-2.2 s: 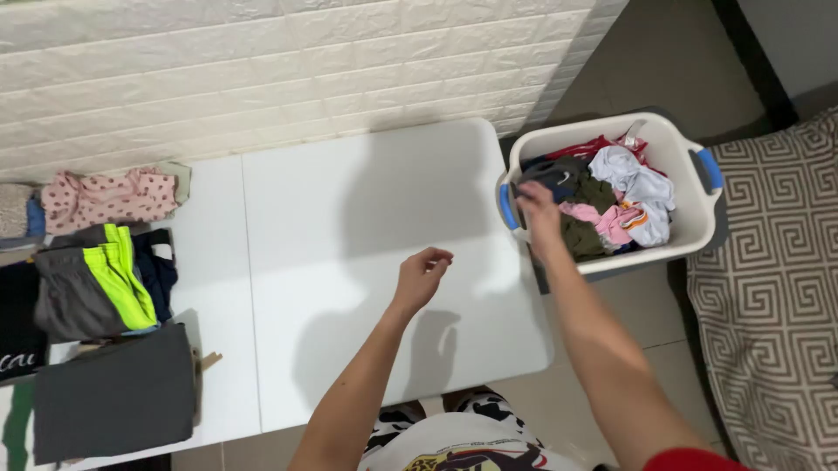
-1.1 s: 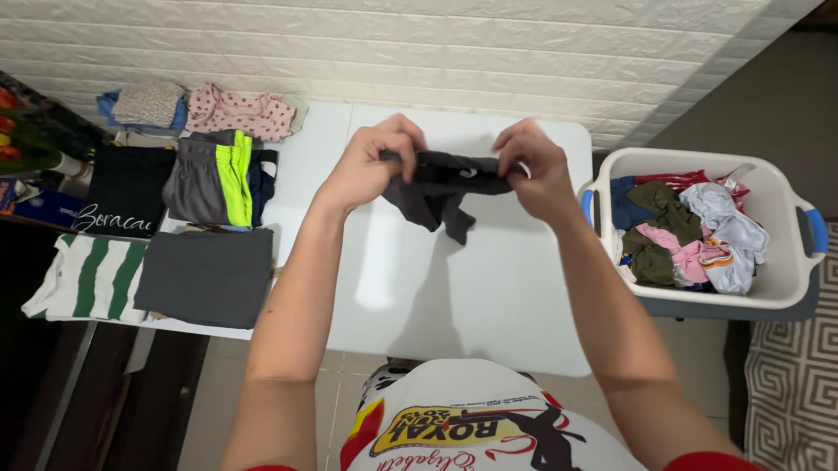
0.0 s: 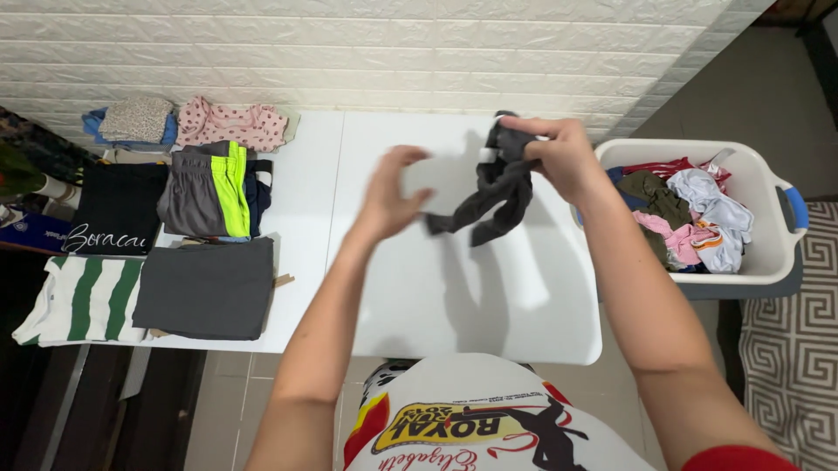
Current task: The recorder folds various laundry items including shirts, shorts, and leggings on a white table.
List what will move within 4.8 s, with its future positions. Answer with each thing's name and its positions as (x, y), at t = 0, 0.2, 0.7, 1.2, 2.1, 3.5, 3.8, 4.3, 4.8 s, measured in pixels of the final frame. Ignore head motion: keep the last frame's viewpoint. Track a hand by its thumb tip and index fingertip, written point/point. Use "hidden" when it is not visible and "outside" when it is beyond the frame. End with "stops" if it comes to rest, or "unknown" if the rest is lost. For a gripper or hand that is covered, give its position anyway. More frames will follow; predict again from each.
dark gray leggings: (500, 183) (500, 194) (460, 190) (435, 94) (451, 163) (444, 202) (432, 205) (444, 248) (438, 245)
left hand: (432, 193)/(425, 158) (484, 210)/(493, 177) (422, 157)/(423, 157) (394, 159)/(407, 111) (400, 155)/(396, 147) (456, 176)/(469, 148) (393, 182)/(412, 159) (340, 307)/(357, 295) (372, 277)/(360, 286)
right hand: (525, 156)/(502, 124) (503, 149)/(488, 121) (519, 157)/(528, 160) (500, 158)/(501, 134) (511, 158)/(530, 148) (451, 250)/(438, 216) (463, 220)/(463, 212) (489, 284)/(485, 273) (500, 195)/(512, 191)

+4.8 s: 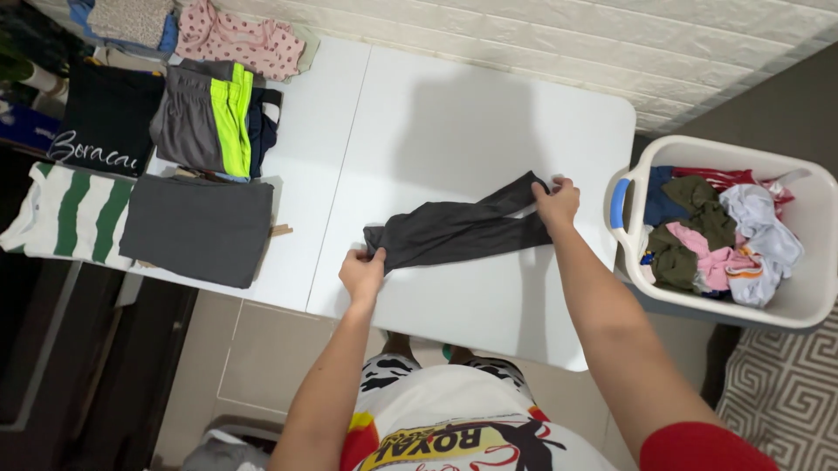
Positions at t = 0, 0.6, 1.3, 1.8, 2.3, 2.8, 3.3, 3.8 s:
dark gray leggings: (458, 228) (455, 221) (448, 230) (453, 233) (460, 198) (454, 218) stops
left hand: (382, 249)/(369, 255) (346, 228)/(351, 227) (358, 236)/(353, 231) (376, 234)/(371, 212) (363, 212)/(375, 201) (370, 199)/(359, 194) (397, 218)/(381, 196) (379, 210)/(372, 222)
right hand: (538, 184)/(552, 181) (565, 182)/(573, 184) (545, 227)/(548, 210) (540, 233)/(532, 212) (558, 220)/(556, 211) (554, 215)/(560, 213) (545, 214)/(554, 208) (544, 223)/(536, 212)

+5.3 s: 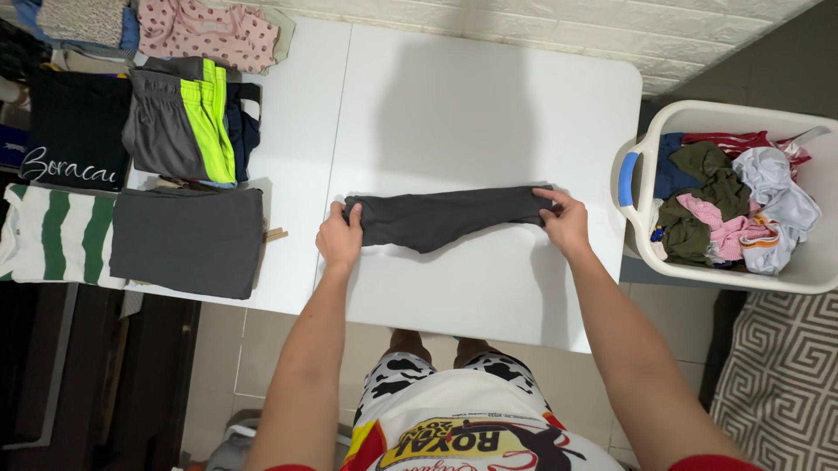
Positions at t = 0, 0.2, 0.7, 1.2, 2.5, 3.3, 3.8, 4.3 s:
dark gray leggings: (445, 216) (445, 216) (438, 222) (439, 218) (437, 224) (439, 225) (403, 230) (402, 238)
left hand: (358, 205)/(346, 212) (355, 208)/(332, 208) (372, 221)/(357, 191) (356, 227)/(342, 210) (360, 248)/(361, 245) (390, 266)/(382, 220) (408, 234)/(397, 225) (444, 232)/(433, 215)
right hand: (543, 214)/(536, 193) (543, 220)/(539, 193) (484, 223)/(499, 190) (528, 206)/(535, 192) (539, 215)/(543, 216) (532, 208)/(547, 213) (414, 278)/(419, 261) (475, 238)/(483, 233)

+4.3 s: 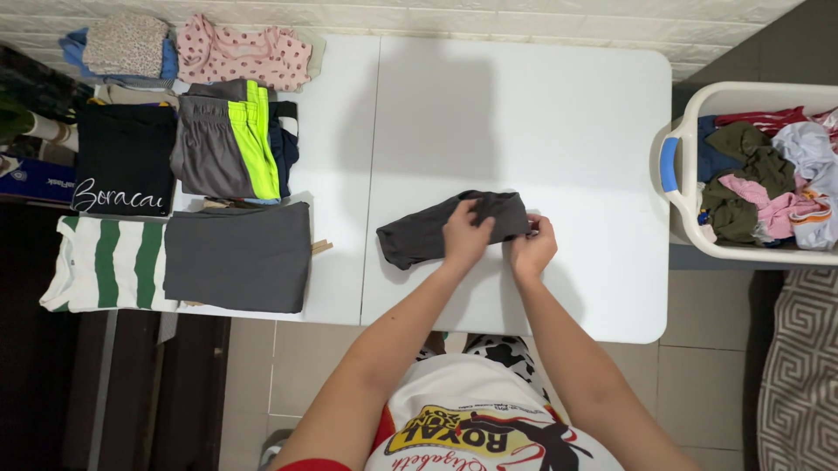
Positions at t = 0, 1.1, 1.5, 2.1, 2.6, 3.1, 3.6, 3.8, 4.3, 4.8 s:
dark gray leggings: (448, 228) (430, 226) (414, 225) (402, 229) (403, 223) (231, 111) outside outside (132, 32) (132, 32)
left hand: (492, 218)/(479, 202) (466, 214)/(453, 215) (395, 237)/(392, 246) (411, 240)/(392, 213) (389, 232)/(367, 235) (181, 119)/(177, 107) outside outside (68, 6)/outside (111, 35)/outside
right hand: (520, 223)/(527, 217) (508, 238)/(505, 228) (455, 242)/(445, 231) (412, 237)/(402, 204) (415, 220)/(431, 203) (216, 104)/(216, 78) outside outside (72, 11)/outside (144, 45)/(133, 3)

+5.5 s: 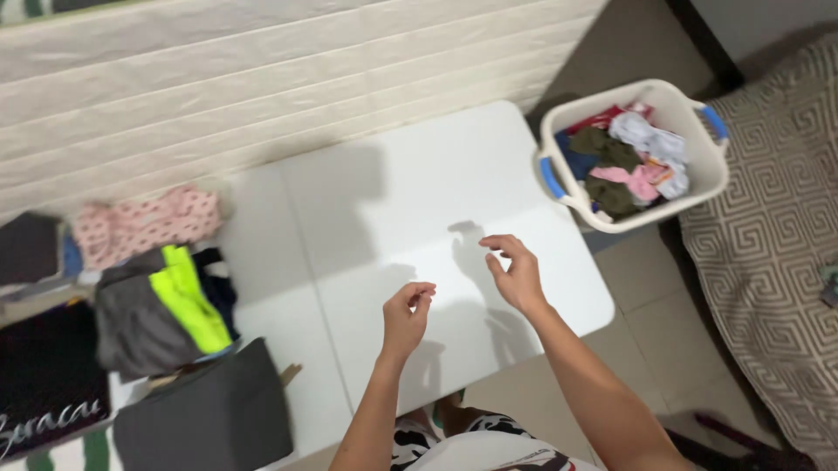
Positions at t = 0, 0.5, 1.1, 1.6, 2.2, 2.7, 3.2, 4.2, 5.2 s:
white jersey with black stripes and orange trim: (655, 150) (655, 150) (635, 180) (628, 187) (418, 234) (457, 272) (421, 260) (415, 226) (492, 232)
left hand: (425, 292)/(432, 285) (594, 211)/(600, 210) (625, 187)/(629, 187) (652, 160)/(653, 145) (413, 207)/(420, 201) (365, 279)/(371, 261) (365, 246)/(369, 240) (439, 323)/(437, 324) (589, 386)/(599, 374)
right hand: (489, 258)/(482, 243) (647, 206)/(648, 194) (676, 178)/(678, 175) (723, 124)/(702, 127) (522, 258)/(515, 242) (529, 233)/(522, 226) (518, 193)/(516, 189) (496, 313)/(489, 310) (478, 234)/(474, 219)

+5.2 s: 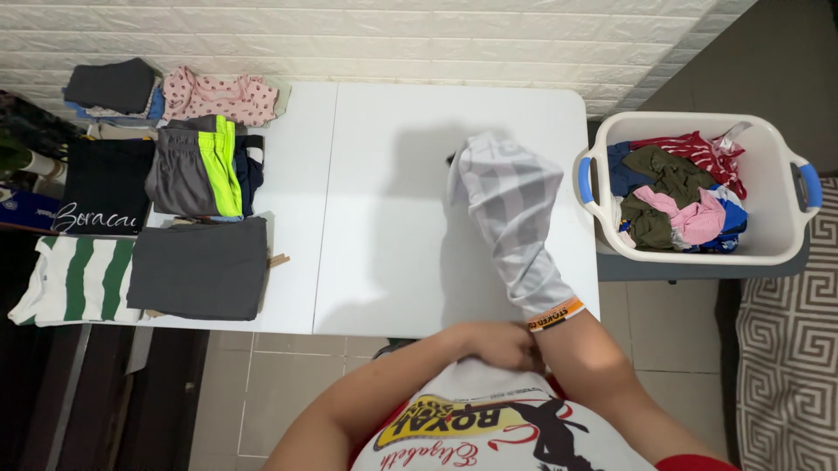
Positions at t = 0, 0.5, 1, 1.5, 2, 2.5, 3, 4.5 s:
white jersey with black stripes and orange trim: (513, 216) (491, 207) (552, 274) (461, 217) (444, 226) (443, 230) (442, 222) (466, 225)
left hand: (531, 361)/(547, 355) (493, 221)/(498, 210) (441, 267)/(452, 258) (287, 178)/(290, 177) (422, 287)/(430, 282) (402, 297)/(400, 292) (405, 264)/(404, 251) (377, 169)/(388, 140)
right hand: (467, 173)/(471, 161) (508, 219)/(509, 191) (522, 251)/(515, 215) (653, 211)/(666, 213) (482, 295)/(472, 291) (486, 295)/(482, 288) (485, 268)/(494, 253) (438, 252)/(445, 199)

